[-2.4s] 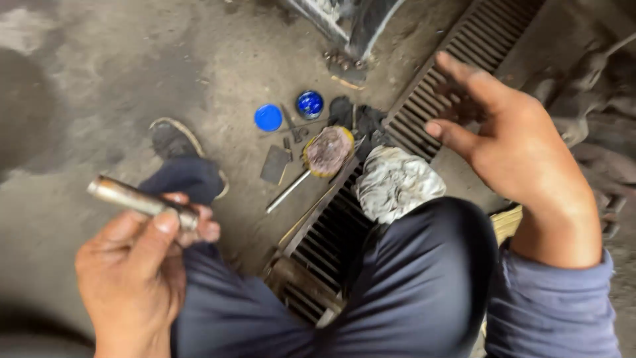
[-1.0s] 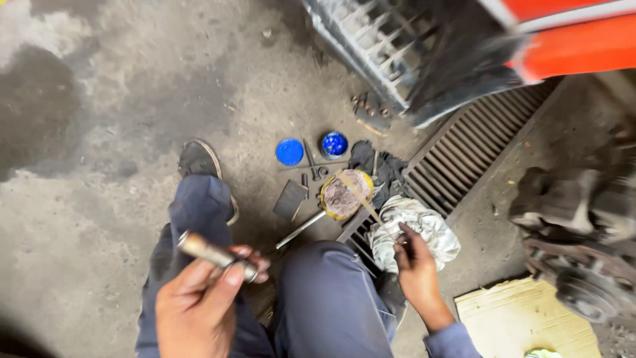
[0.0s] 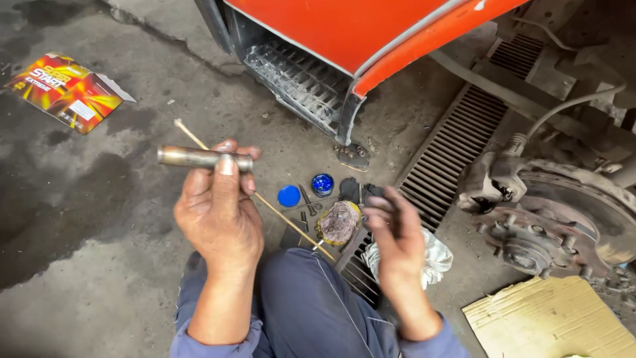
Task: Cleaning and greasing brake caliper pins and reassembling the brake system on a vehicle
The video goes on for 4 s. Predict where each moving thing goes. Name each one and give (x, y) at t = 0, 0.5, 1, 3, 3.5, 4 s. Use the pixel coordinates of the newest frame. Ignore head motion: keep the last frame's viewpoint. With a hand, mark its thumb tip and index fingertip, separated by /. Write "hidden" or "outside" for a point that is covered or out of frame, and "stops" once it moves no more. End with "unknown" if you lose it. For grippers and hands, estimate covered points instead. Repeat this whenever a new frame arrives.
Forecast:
metal caliper slide pin: (205, 159) (211, 176) (281, 224) hidden (268, 310) (246, 259)
thin wooden stick: (254, 192) (239, 197) hidden (342, 180) (343, 176) (347, 184)
left hand: (229, 162)/(233, 149) (238, 181)/(237, 171) (297, 233)/(299, 224) unknown
right hand: (372, 220)/(384, 191) (323, 241)/(328, 213) (330, 226)/(331, 228) (337, 179)/(334, 180) (336, 175)/(334, 177) (350, 183)/(344, 183)

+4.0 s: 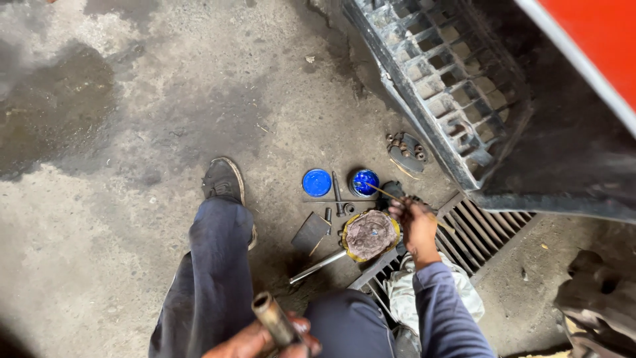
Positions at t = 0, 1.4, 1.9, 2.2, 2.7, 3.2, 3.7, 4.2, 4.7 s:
metal caliper slide pin: (277, 322) hidden hidden hidden hidden hidden hidden outside outside
thin wooden stick: (407, 206) hidden hidden hidden outside outside outside outside outside
brake caliper: (628, 296) (628, 296) (617, 289) (591, 257) outside outside outside outside outside
left hand: (308, 348)/(310, 331) (524, 228)/(507, 219) (569, 240)/(557, 238) (540, 180)/(534, 187) (621, 127)/(627, 137) outside outside outside outside

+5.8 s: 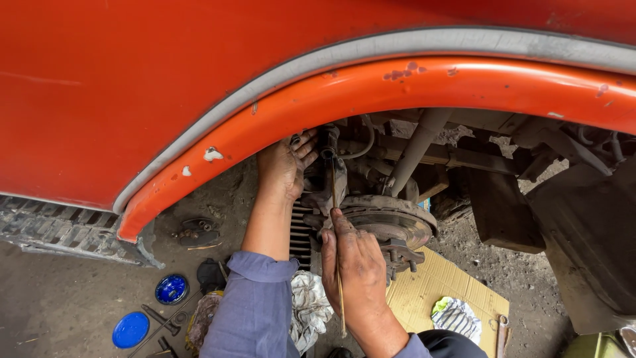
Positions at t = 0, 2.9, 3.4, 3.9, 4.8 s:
metal caliper slide pin: (295, 141) hidden (291, 142) (299, 144) (311, 123)
thin wooden stick: (338, 249) outside outside hidden hidden
brake caliper: (335, 174) (335, 174) (335, 174) (335, 174) (334, 144)
right hand: (326, 236)/(337, 211) outside outside (292, 319)/(298, 324) (319, 154)/(331, 151)

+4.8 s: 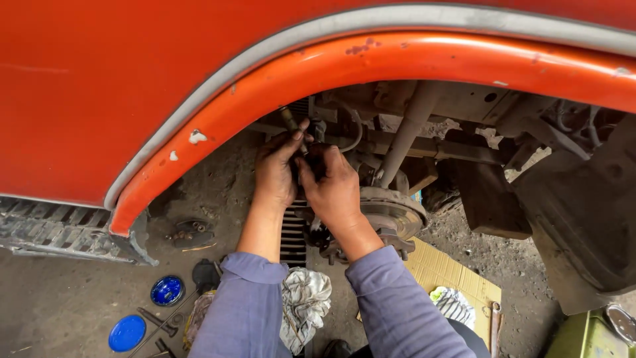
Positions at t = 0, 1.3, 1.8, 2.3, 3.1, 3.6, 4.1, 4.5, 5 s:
brake caliper: (316, 149) (324, 163) (319, 161) (317, 161) (322, 178) stops
left hand: (305, 133)/(308, 127) (268, 122)/(300, 119) (267, 122)/(299, 121) (269, 122)/(299, 123) (272, 124)/(297, 122) (276, 129)/(299, 124) stops
right hand: (301, 159)/(314, 156) (323, 184)/(333, 189) (309, 178)/(323, 175) (308, 173)/(327, 172) (301, 163)/(315, 117) (306, 165)/(315, 123) (306, 162)/(315, 123) stops

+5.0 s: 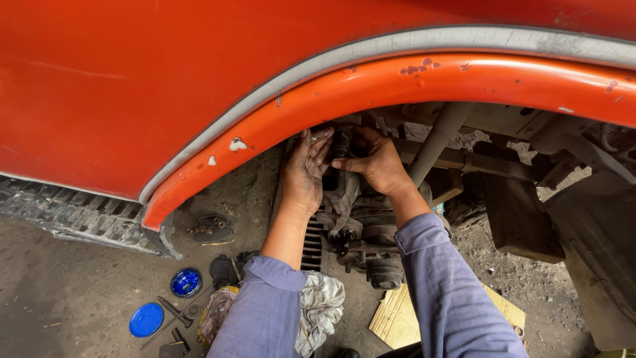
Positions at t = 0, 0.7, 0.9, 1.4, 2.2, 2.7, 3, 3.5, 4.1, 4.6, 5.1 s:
metal caliper slide pin: (320, 136) (322, 135) (323, 135) hidden hidden hidden hidden hidden (328, 141) stops
left hand: (305, 130)/(327, 127) (307, 130)/(329, 127) (306, 130)/(329, 127) (317, 132)/(333, 129) (325, 133)/(336, 129) (332, 134)/(337, 129) (329, 133)/(337, 129) (333, 140)/(338, 136) (320, 138)/(334, 139) stops

